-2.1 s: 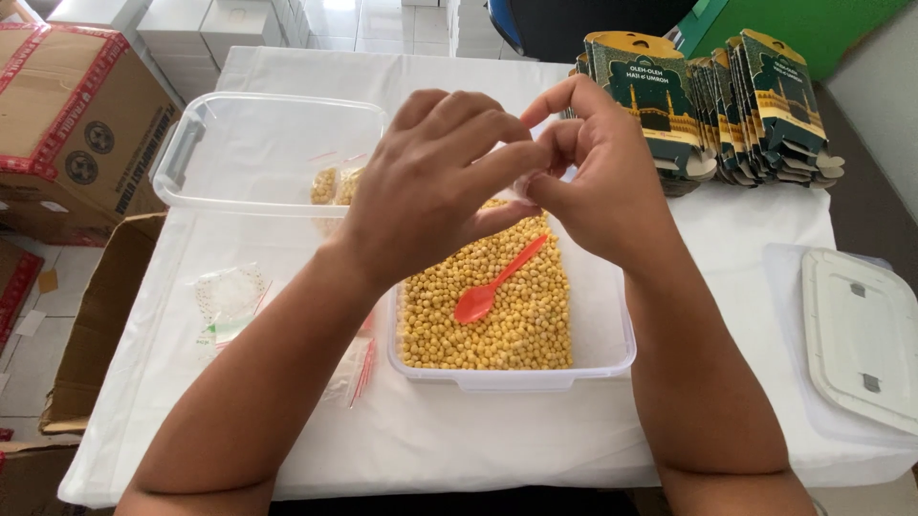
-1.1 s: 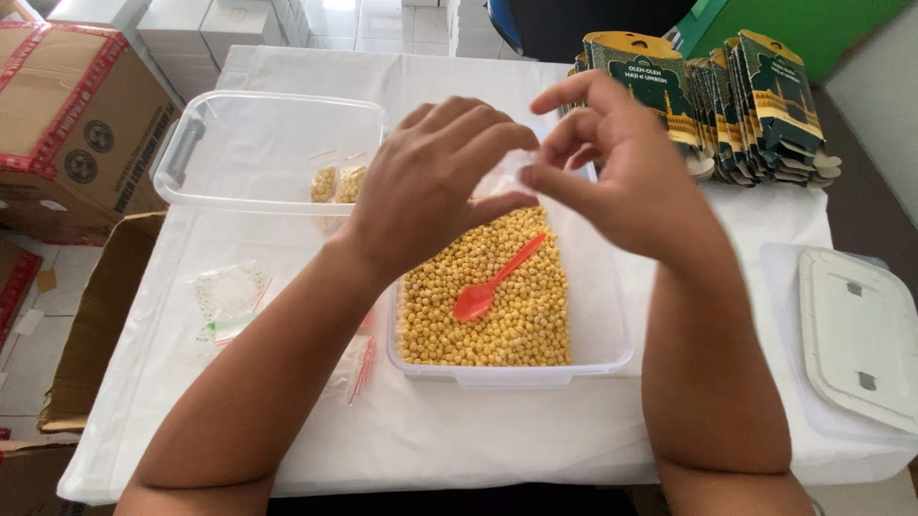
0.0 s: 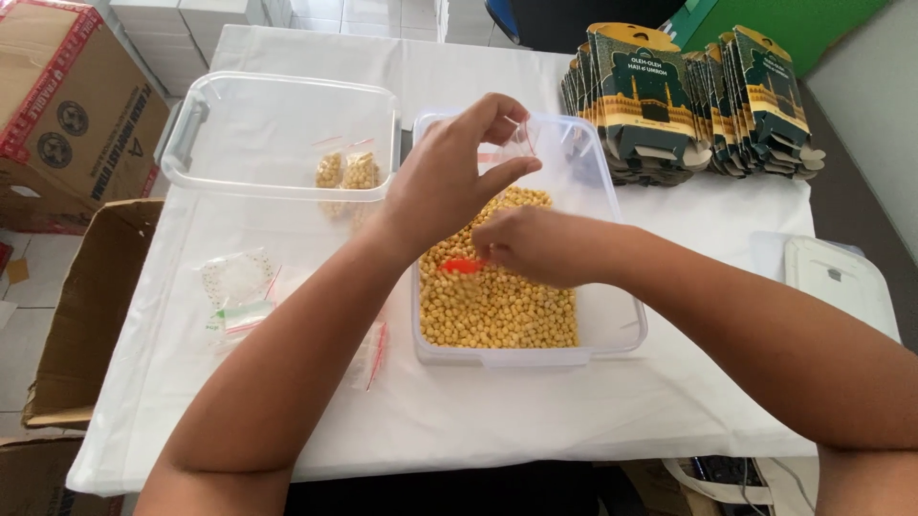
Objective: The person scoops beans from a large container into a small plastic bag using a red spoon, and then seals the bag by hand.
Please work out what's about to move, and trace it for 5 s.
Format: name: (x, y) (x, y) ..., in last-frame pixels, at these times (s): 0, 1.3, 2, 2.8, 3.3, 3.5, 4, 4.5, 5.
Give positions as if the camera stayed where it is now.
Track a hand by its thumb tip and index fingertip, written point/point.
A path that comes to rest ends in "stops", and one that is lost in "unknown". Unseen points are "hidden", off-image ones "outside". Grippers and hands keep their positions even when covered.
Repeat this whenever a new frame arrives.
red plastic spoon: (470, 265) (610, 162) (603, 192) (557, 232) (633, 158) (622, 161) (622, 162) (641, 143) (497, 278)
small clear zip bag: (509, 143) (517, 183) (516, 165) (519, 151) (522, 179) (521, 181) (522, 176) (516, 160) (514, 143)
left hand: (532, 166)/(521, 117) (544, 210)/(535, 175) (543, 172)/(525, 146) (547, 164)/(530, 139) (552, 209)/(537, 163) (553, 209)/(538, 165) (555, 201)/(536, 164) (546, 165)/(529, 144) (540, 148)/(523, 127)
right hand: (486, 249)/(487, 264) (623, 162)/(632, 167) (620, 185)/(630, 212) (565, 226)/(581, 237) (645, 153)/(655, 171) (629, 160)/(637, 165) (627, 162)/(641, 165) (660, 130)/(686, 145) (508, 269)/(523, 277)

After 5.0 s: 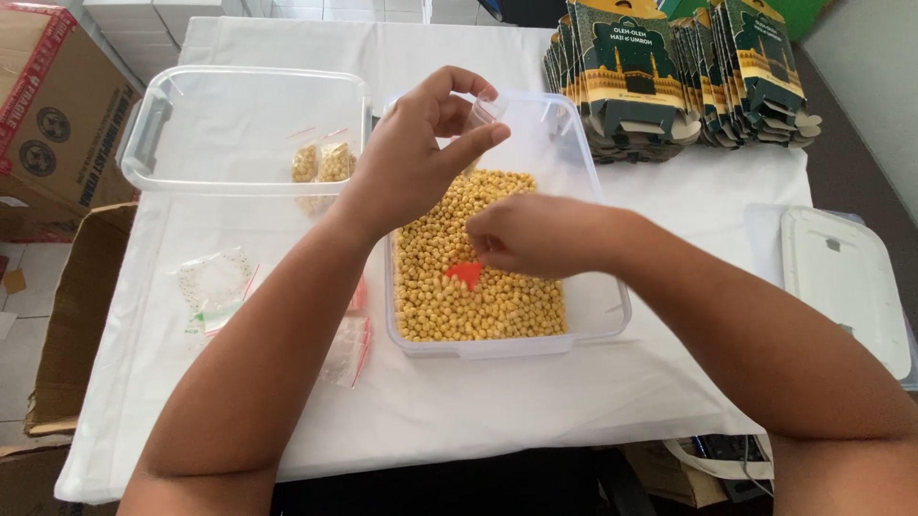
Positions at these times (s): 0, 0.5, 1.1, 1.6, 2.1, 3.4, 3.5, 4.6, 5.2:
red plastic spoon: (475, 268) (576, 173) (586, 127) (581, 121) (517, 224) (488, 257) stops
small clear zip bag: (479, 126) (483, 142) (485, 154) (485, 156) (481, 159) (490, 146) (491, 147) (485, 144) (264, 121)
left hand: (506, 130)/(489, 109) (512, 159)/(496, 131) (521, 177)/(502, 133) (522, 179)/(502, 135) (515, 159)/(481, 139) (482, 115)/(473, 124) (483, 112)/(477, 123) (472, 106)/(464, 120) (265, 122)/(251, 55)
right hand: (487, 258)/(503, 265) (589, 173)/(594, 184) (598, 125)/(613, 129) (588, 118)/(609, 126) (534, 215)/(535, 228) (503, 116)/(516, 129) (504, 120)/(523, 126) (510, 113)/(517, 124) (468, 163)/(484, 167)

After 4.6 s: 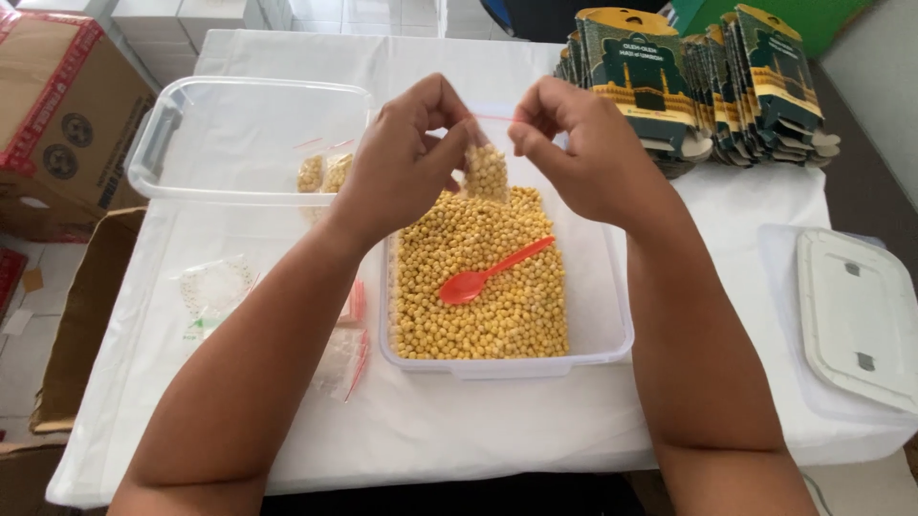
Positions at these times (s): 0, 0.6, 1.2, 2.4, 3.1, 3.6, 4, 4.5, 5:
small clear zip bag: (486, 161) (269, 133) (317, 173) stops
small clear zip bag: hidden hidden hidden (508, 163) (477, 152) (474, 154) (483, 159) stops
left hand: (474, 123)/(466, 137) (271, 135)/(260, 70) (322, 236)/(311, 252) (496, 152)/(483, 160) (455, 135)/(460, 150) (462, 134)/(463, 146) (486, 163)/(458, 177) (509, 160)/(473, 166) (489, 140)/(483, 157)
right hand: (513, 130)/(520, 141) (469, 178)/(487, 183) (468, 194)/(488, 192) (494, 166)/(513, 176) (490, 167)/(484, 185) (492, 163)/(485, 174) (483, 155)/(483, 163) (471, 160)/(498, 172) (477, 166)/(490, 172)

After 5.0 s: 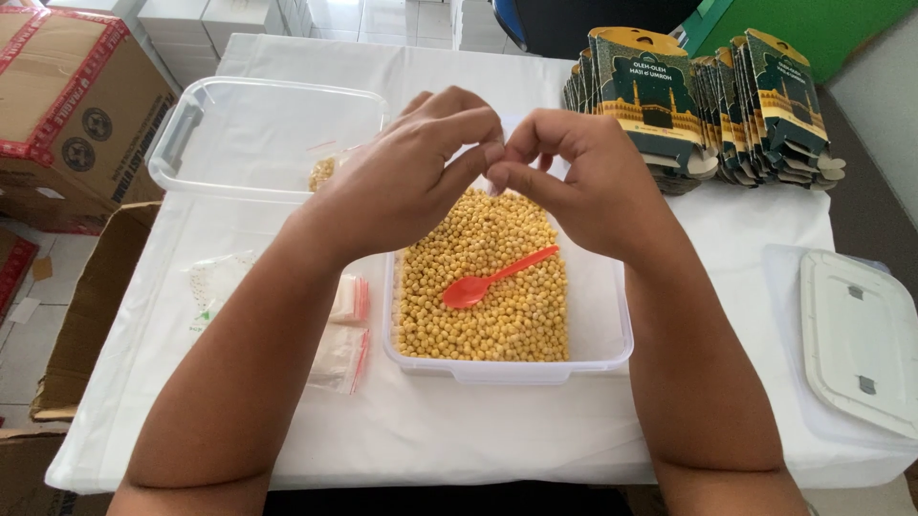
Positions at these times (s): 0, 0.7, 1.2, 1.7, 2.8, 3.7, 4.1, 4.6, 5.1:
red plastic spoon: (493, 278) (493, 278) (493, 278) (493, 278) (493, 278) (474, 210) (484, 205) (472, 253) (516, 239)
small clear zip bag: (496, 169) (516, 159) (527, 156) (515, 168) (491, 146) (482, 144) (484, 145) (486, 146) (486, 155)
left hand: (501, 145)/(493, 163) (506, 153)/(482, 154) (527, 171)/(527, 123) (554, 197)/(528, 140) (520, 172)/(507, 121) (514, 168)/(492, 125) (516, 170)/(495, 125) (511, 168)/(501, 122) (513, 172)/(504, 144)
right hand: (487, 171)/(500, 178) (509, 160)/(526, 175) (544, 150)/(555, 170) (515, 154)/(539, 174) (529, 220)/(517, 223) (495, 210)/(517, 223) (509, 208)/(493, 208) (488, 246)/(493, 258) (525, 232)/(523, 248)

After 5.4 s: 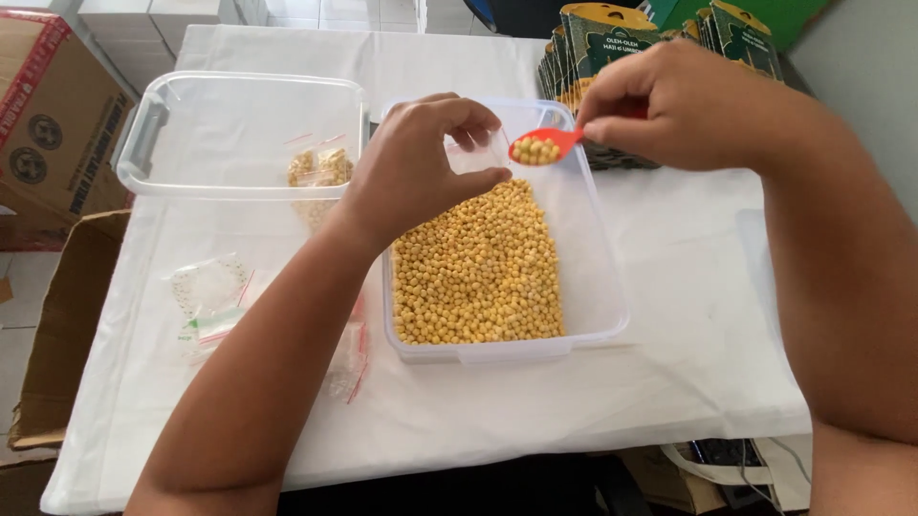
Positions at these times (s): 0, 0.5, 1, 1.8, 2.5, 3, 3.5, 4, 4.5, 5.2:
red plastic spoon: (577, 136) (567, 124) (568, 125) (496, 243) (565, 128) (569, 128) (579, 118) (469, 271) (557, 165) (570, 138)
small clear zip bag: (478, 152) (475, 154) (480, 157) (470, 117) (478, 153) (477, 154) (479, 133) (478, 124) (469, 141) (476, 155)
left hand: (508, 179)/(494, 139) (508, 179)/(498, 140) (512, 186)/(501, 143) (497, 130)/(478, 91) (509, 183)/(498, 136) (507, 182)/(496, 137) (505, 147)/(486, 123) (495, 135)/(482, 102) (496, 154)/(487, 128) (509, 181)/(496, 141)
right hand: (592, 133)/(594, 149) (579, 122)/(581, 131) (588, 120)/(595, 132) (509, 235)/(517, 249) (581, 129)/(575, 128) (585, 127)/(582, 130) (594, 120)/(606, 120) (480, 260)/(493, 269) (569, 167)/(570, 177) (581, 137)/(581, 139)

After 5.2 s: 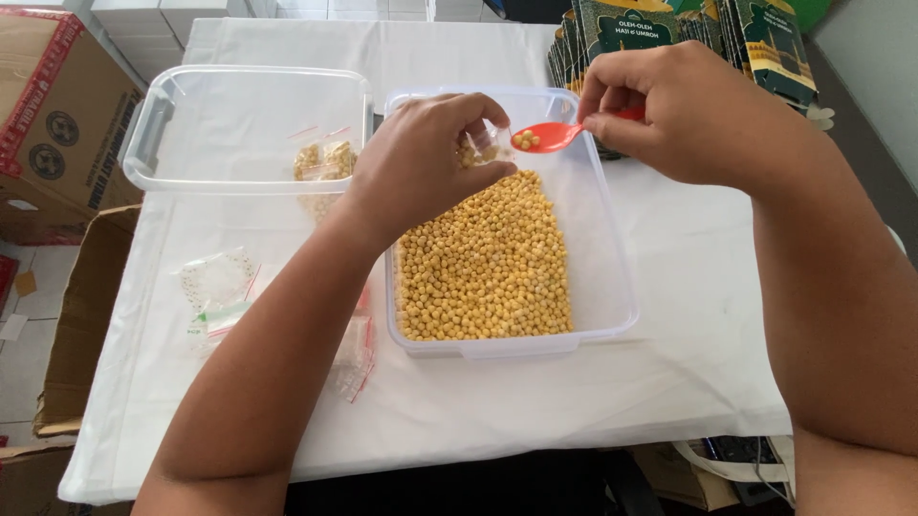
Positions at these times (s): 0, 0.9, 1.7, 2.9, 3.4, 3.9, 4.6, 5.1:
red plastic spoon: (579, 128) (493, 227) stops
small clear zip bag: (482, 146) (493, 150) (495, 133) (499, 139) (482, 124) (471, 106) (297, 137) hidden
left hand: (516, 173)/(502, 132) (520, 140)/(482, 124) (499, 116)/(488, 104) (492, 109)/(486, 125) (474, 89)/(462, 104) (486, 117)/(469, 71) (297, 122)/(270, 55) unknown
right hand: (591, 127)/(591, 128) (485, 240)/(511, 199) (492, 121)/(513, 120) (498, 118)/(507, 123) (509, 104)/(517, 112) (504, 91)/(515, 101) (484, 119)/(504, 136) (473, 137)/(502, 148)

